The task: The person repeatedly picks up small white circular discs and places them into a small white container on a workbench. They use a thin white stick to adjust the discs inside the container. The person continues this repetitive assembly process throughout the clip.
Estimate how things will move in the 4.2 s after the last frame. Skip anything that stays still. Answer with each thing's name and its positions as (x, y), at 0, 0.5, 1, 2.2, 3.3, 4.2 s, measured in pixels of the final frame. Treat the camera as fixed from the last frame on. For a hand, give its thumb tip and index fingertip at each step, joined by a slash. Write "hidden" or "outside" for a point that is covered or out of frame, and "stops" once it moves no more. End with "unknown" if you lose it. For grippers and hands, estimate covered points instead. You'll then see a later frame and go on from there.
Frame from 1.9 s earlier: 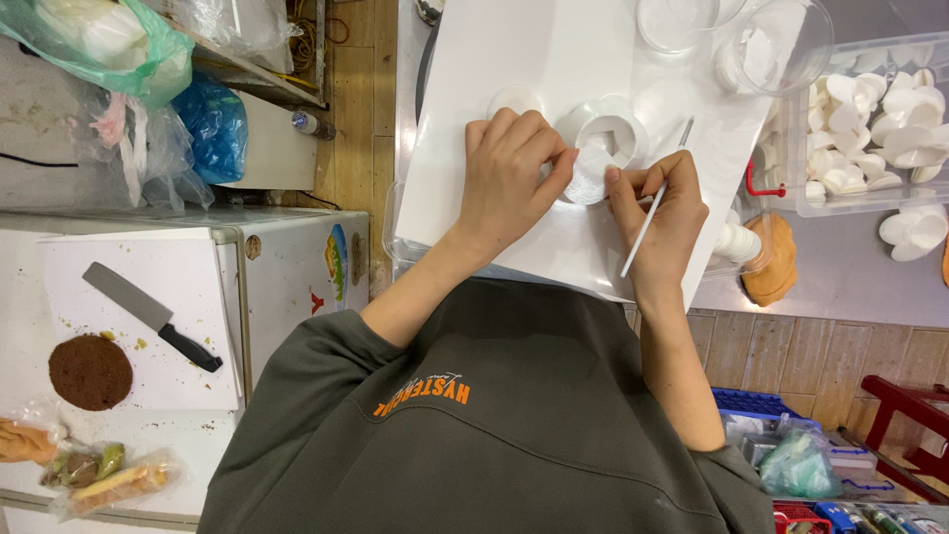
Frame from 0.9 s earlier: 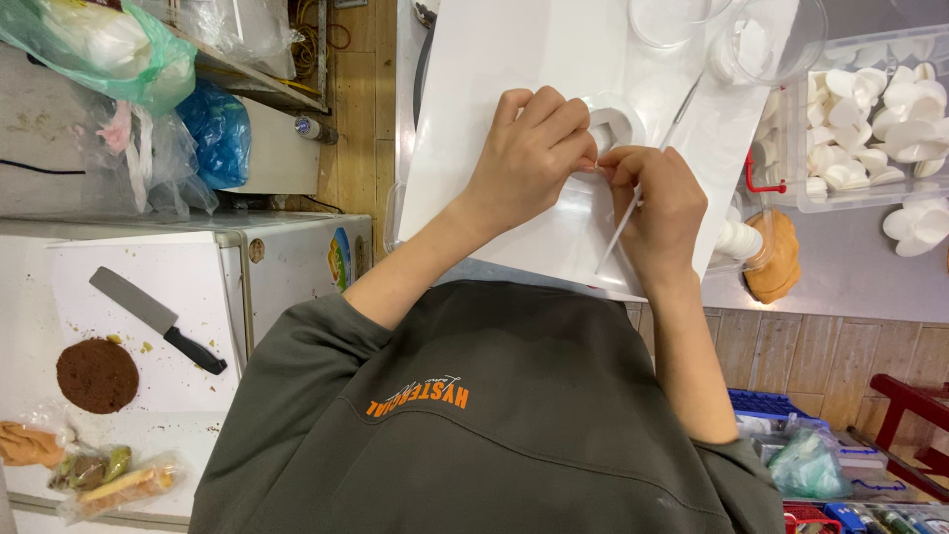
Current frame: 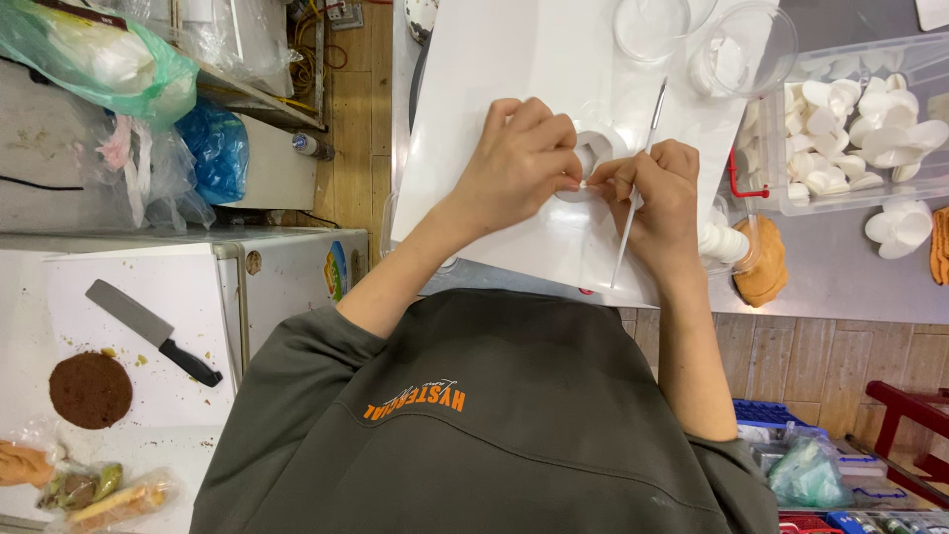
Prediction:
thin white stick: (638, 184) (681, 196) (770, 214) (647, 277) (696, 287) (656, 202)
small white disc: hidden hidden hidden (506, 112) (501, 118) (587, 200)
left hand: (577, 183)/(566, 180) (596, 182)/(578, 172) (596, 196)/(593, 139) (601, 200)/(569, 163) (528, 154)/(506, 80) (569, 180)/(562, 143)
right hand: (597, 187)/(620, 195) (636, 173)/(659, 181) (756, 135)/(755, 124) (626, 242)/(629, 228) (686, 231)/(679, 212) (611, 185)/(652, 193)

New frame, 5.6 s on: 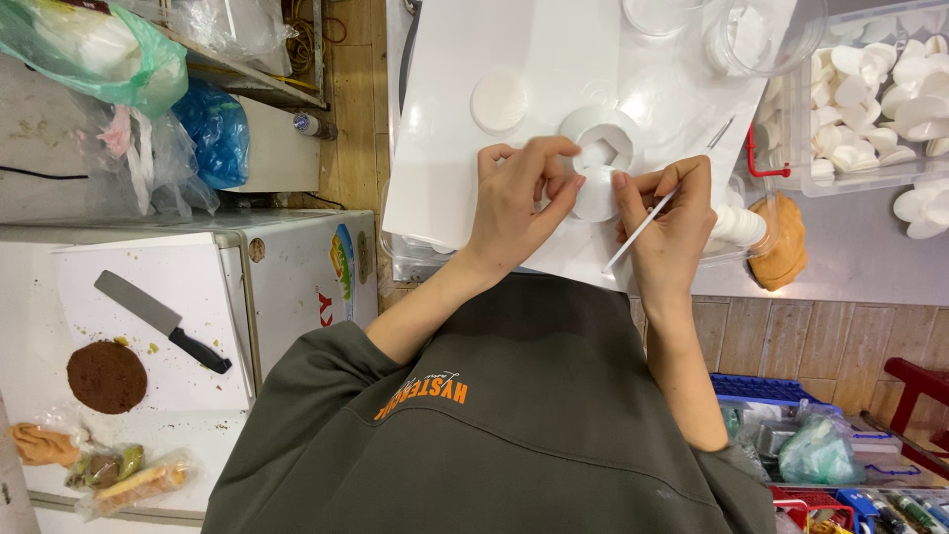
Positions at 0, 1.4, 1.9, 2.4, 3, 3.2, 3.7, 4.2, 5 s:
thin white stick: (669, 194) (702, 199) (838, 48) (743, 152) (661, 243) (659, 248) (641, 266) (682, 251) (699, 231)
small white disc: (596, 193) (611, 184) (611, 178) (609, 176) (586, 158) (586, 160) hidden hidden hidden
small white cup-shaped container: (601, 145) (601, 145) (609, 159) (609, 159) (592, 140) (592, 142) (591, 146) (580, 139) (580, 139)
glossy white sheet: (572, 116) (572, 116) (572, 116) (572, 116) (583, 110) stops
left hand: (581, 179)/(577, 155) (619, 192)/(597, 185) (617, 196)/(592, 194) (608, 186)/(592, 185) (581, 161)/(569, 158) (579, 160)/(568, 158) (569, 144)/(566, 128) (524, 134)/(502, 71) (510, 106)/(481, 96)
right hand: (620, 174)/(663, 191) (656, 175)/(672, 171) outside/(780, 34) outside (641, 212)/(655, 222) (638, 217)/(650, 223) (622, 241)/(641, 256) (669, 229)/(689, 229) (702, 216)/(668, 203)

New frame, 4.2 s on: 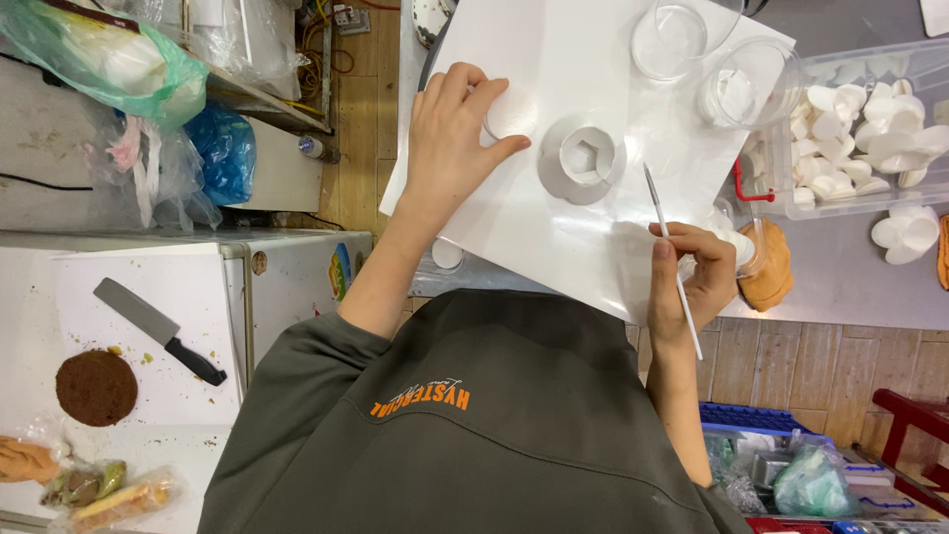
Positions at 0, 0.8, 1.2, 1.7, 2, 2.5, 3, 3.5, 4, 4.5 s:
thin white stick: (672, 261) (688, 241) (668, 226) (661, 219) (650, 180) (646, 178) (637, 186) (640, 184) (647, 180) (646, 178)
small white disc: (510, 113) (507, 116) (542, 171) (584, 203) (574, 181) (571, 182) (558, 186) (558, 188) (570, 176) (579, 178)
left hand: (524, 148)/(505, 88) (511, 120)/(485, 109) (542, 183)/(535, 147) (569, 198)/(552, 207) (563, 179)/(550, 192) (562, 179)/(544, 194) (549, 177)/(535, 182) (552, 177)/(535, 180) (571, 182)/(561, 178) (572, 178)/(567, 181)
right hand: (660, 240)/(678, 241) (690, 226)/(659, 215) (617, 221)/(624, 197) (612, 205)/(618, 188) (601, 170)/(619, 139) (595, 170)/(616, 135) (584, 175)/(604, 143) (582, 180)/(607, 142) (583, 191)/(599, 156) (592, 186)/(597, 177)

